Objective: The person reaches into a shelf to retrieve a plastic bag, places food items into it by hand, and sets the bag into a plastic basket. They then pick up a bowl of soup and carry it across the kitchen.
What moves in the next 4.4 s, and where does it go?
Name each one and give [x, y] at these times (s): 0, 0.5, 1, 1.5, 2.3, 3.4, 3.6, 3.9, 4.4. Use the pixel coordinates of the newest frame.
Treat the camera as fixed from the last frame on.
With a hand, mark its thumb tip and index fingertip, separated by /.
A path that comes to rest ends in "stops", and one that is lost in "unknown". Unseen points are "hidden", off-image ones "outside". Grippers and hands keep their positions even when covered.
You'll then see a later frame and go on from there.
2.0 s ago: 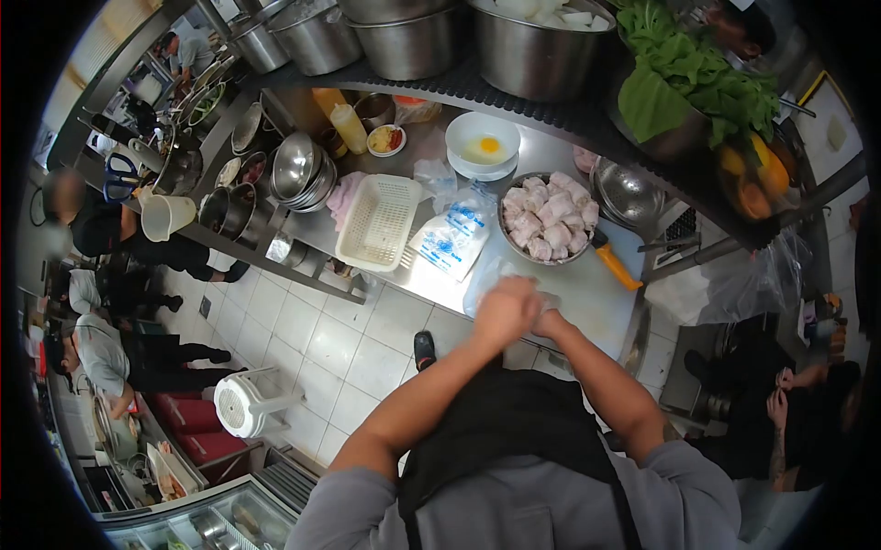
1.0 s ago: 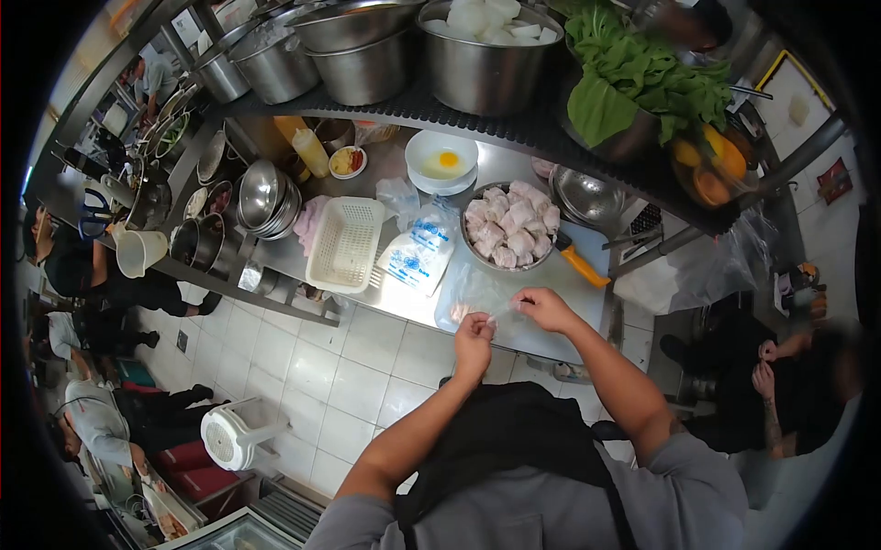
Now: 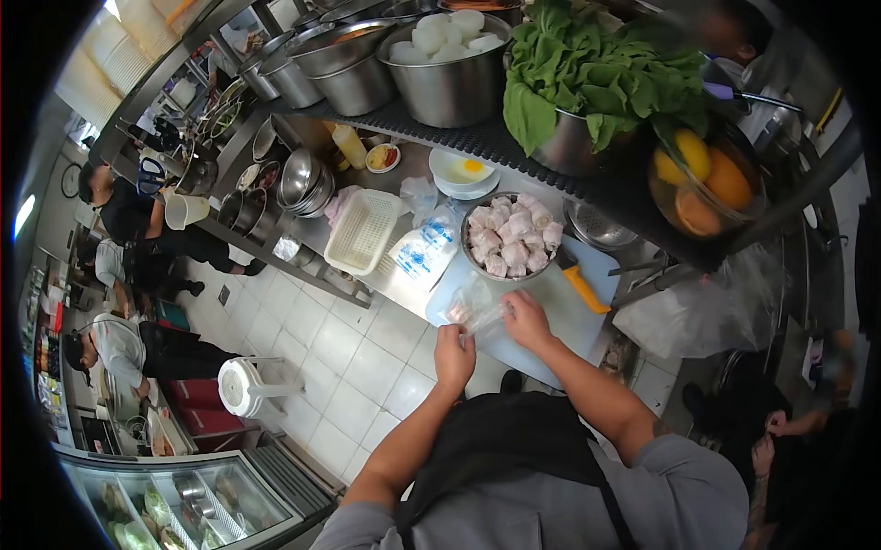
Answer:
raw meat roll: hidden hidden hidden [513, 201] [531, 308] [487, 293] [483, 293] [478, 289] hidden
left hand: [473, 339]/[461, 332] [469, 309]/[454, 291] [452, 294]/[444, 283] [372, 319]/[371, 314] [495, 319]/[492, 299] [471, 295]/[472, 283] [445, 285]/[438, 283] [452, 276]/[441, 264] [491, 283]/[485, 281]
right hand: [505, 315]/[505, 301] [485, 333]/[496, 330] [524, 233]/[512, 210] [523, 238]/[512, 219] [531, 304]/[539, 298] [489, 307]/[494, 289] [483, 306]/[490, 289] [476, 302]/[482, 285] [477, 301]/[479, 289]

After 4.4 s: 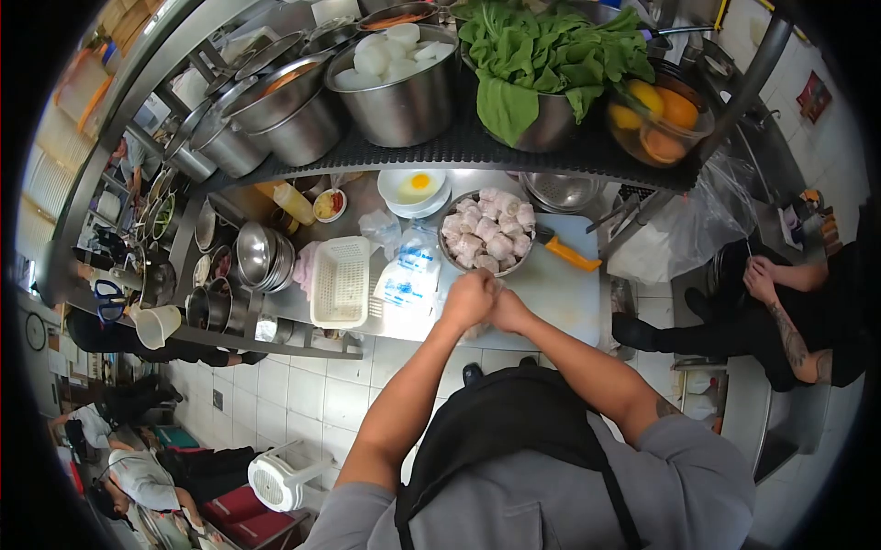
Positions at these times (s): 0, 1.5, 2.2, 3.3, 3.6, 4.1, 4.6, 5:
clear plastic bag: [479, 324] [480, 306] [473, 308] [483, 307] [483, 307] [483, 307] [495, 298] [495, 302]
raw meat roll: hidden hidden hidden [497, 202] [497, 202] [503, 189] [530, 298] [505, 297]
left hand: [493, 281]/[485, 282] [456, 291]/[450, 285] [454, 287]/[452, 287] [442, 300]/[428, 304] [413, 332]/[405, 331] [402, 345]/[402, 344] [498, 298]/[479, 296] [497, 295]/[491, 294]
right hand: [480, 305]/[476, 293] [489, 309]/[477, 298] [477, 316]/[470, 306] [526, 235]/[522, 224] [506, 210]/[513, 192] [512, 186]/[512, 177] [535, 293]/[527, 288] [494, 295]/[485, 294]

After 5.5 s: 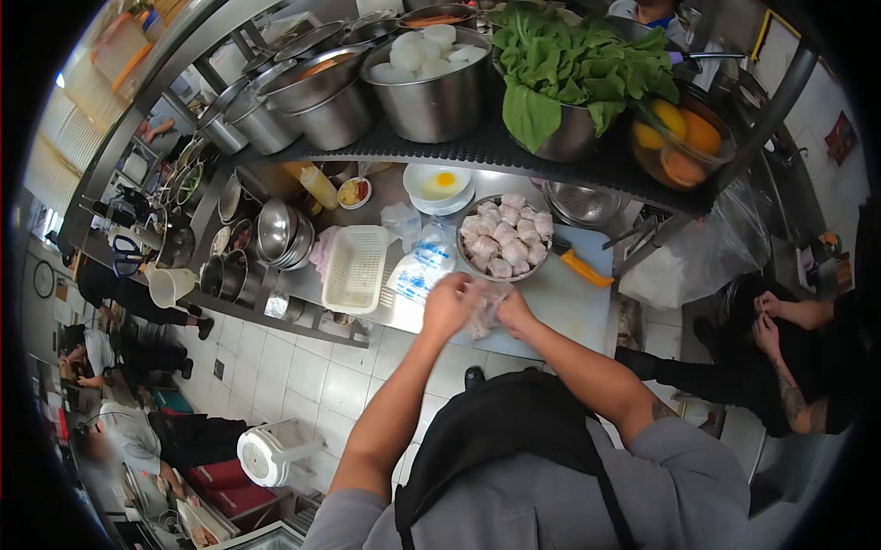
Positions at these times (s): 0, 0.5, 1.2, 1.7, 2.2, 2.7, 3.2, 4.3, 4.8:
clear plastic bag: [486, 305] [468, 302] [483, 304] [482, 303] [475, 309] [477, 311] [473, 317] [485, 312] [486, 311]
left hand: [476, 286]/[470, 283] [508, 297]/[505, 294] [448, 291]/[449, 294] [453, 282]/[454, 284] [467, 283]/[464, 285] [473, 276]/[475, 272] [445, 263]/[442, 264] [478, 327]/[457, 326] [464, 325]/[453, 324]
right hand: [482, 297]/[479, 287] [491, 297]/[482, 297] [473, 300]/[476, 284] [473, 303]/[470, 290] [486, 305]/[481, 303] [483, 308]/[476, 307] [489, 317]/[482, 317] [527, 263]/[514, 248] [521, 254]/[517, 231]

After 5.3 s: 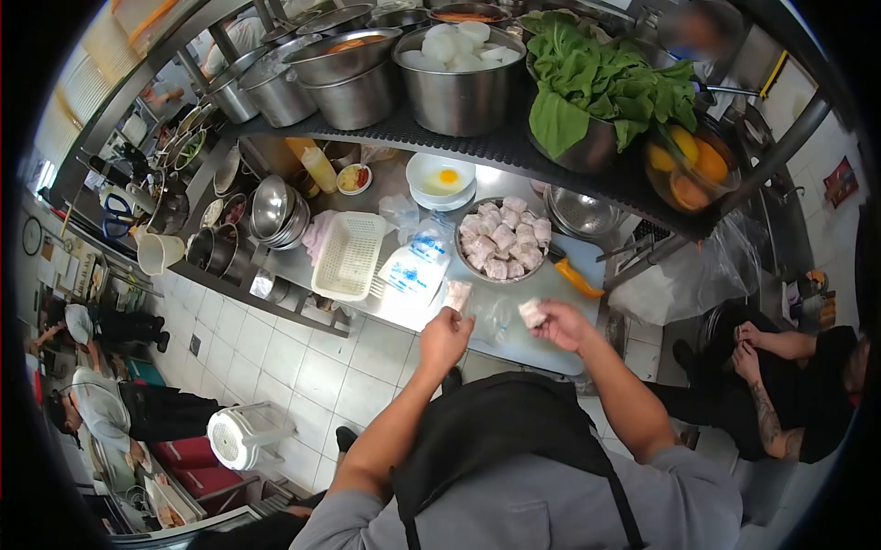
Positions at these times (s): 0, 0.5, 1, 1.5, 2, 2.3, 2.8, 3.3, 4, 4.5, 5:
raw meat roll: [531, 312] [487, 318] [480, 322] [465, 331] [462, 334] [463, 332] [461, 330] [473, 331] [468, 334] [465, 330] hidden
left hand: [472, 318]/[458, 322] [487, 339]/[482, 339] [479, 341]/[470, 340] [505, 356]/[504, 348] [436, 328]/[432, 317] [436, 326]/[432, 319] [423, 329]/[419, 321] [463, 345]/[442, 317] [496, 356]/[492, 356] [502, 358]/[496, 361] [457, 340]/[449, 336]
right hand: [541, 305]/[531, 306] [490, 319]/[485, 319] [475, 340]/[473, 323] [479, 346]/[472, 323] [471, 346]/[468, 326] [470, 345]/[469, 321] [507, 345]/[495, 334] [533, 345]/[521, 339] [483, 342]/[484, 338] [505, 346]/[502, 340] [554, 241]/[532, 219]

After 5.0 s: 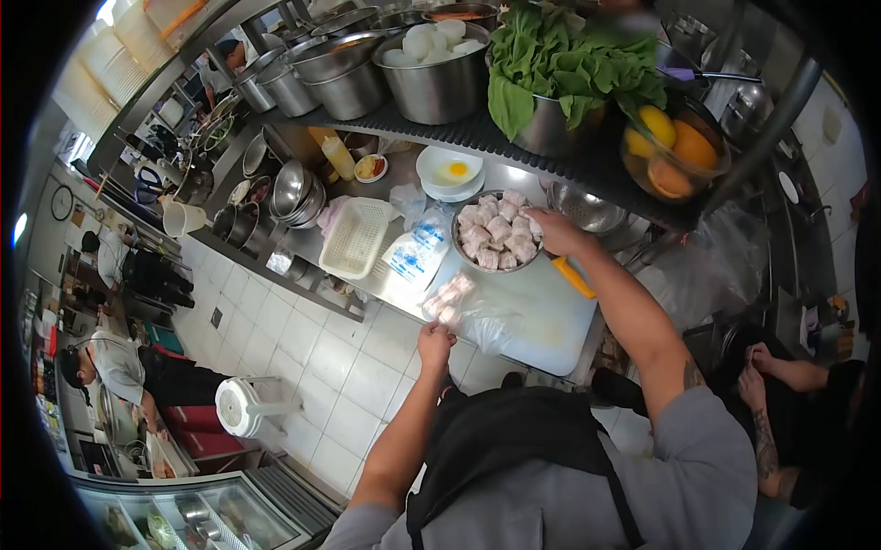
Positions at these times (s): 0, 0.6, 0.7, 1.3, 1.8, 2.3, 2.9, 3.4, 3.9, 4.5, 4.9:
raw meat roll: [534, 227] [537, 230] [537, 230] [539, 306] [485, 307] [473, 300] [468, 305] hidden hidden hidden hidden
raw meat roll: hidden hidden hidden hidden hidden hidden hidden hidden [518, 224] [530, 224] [540, 299]
left hand: [445, 325]/[440, 321] [459, 312]/[427, 299] [460, 314]/[428, 297] [491, 331]/[482, 324] [485, 330]/[486, 328] [479, 327]/[482, 319] [438, 316]/[434, 295] [409, 303]/[406, 291] [378, 312]/[376, 306] [373, 319]/[373, 315] [448, 319]/[444, 310]
right hand: [548, 235]/[527, 212] [547, 232]/[532, 219] [547, 232]/[534, 220] [544, 314]/[539, 301] [487, 316]/[487, 300] [473, 310]/[482, 292] [467, 309]/[479, 303] [505, 332]/[506, 330] [510, 236]/[527, 220] [533, 221]/[536, 217] [546, 301]/[546, 286]

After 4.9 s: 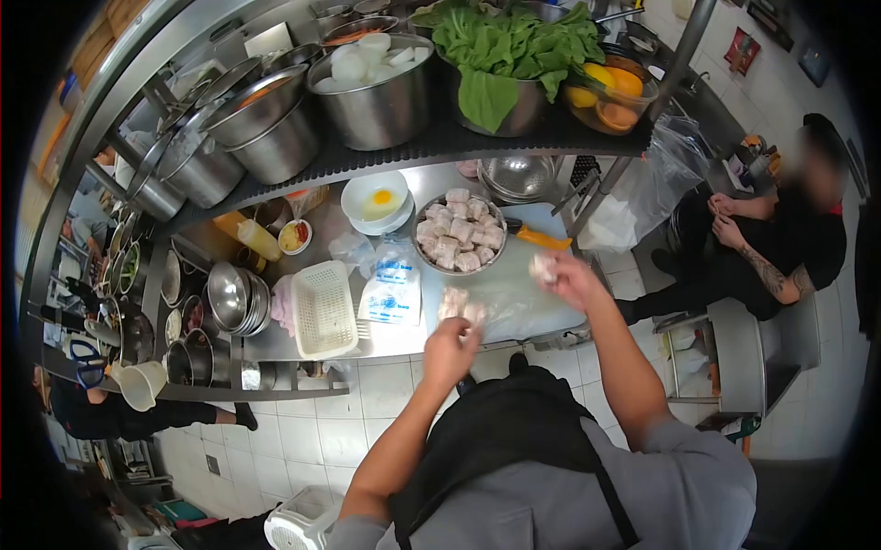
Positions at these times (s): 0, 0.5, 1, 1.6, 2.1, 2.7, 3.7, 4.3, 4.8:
clear plastic bag: [485, 311] [474, 314] [466, 307] [468, 306] [465, 305] [471, 308] [480, 310] [483, 308] [491, 306]
raw meat roll: [542, 268] [501, 310] [479, 301] [476, 294] stops
left hand: [478, 331]/[467, 326] [514, 327]/[510, 325] [500, 322]/[495, 322] [503, 312]/[499, 312] [502, 311]/[497, 312] [446, 298]/[433, 292] [505, 344]/[501, 336] [533, 327]/[523, 325] [511, 344]/[504, 322]
right hand: [550, 265]/[540, 254] [505, 321]/[494, 313] [483, 321]/[477, 291] [487, 303]/[481, 287] [495, 291]/[488, 280] [486, 298]/[486, 285] [527, 336]/[527, 330] [527, 294]/[524, 287] [531, 279]/[519, 277]

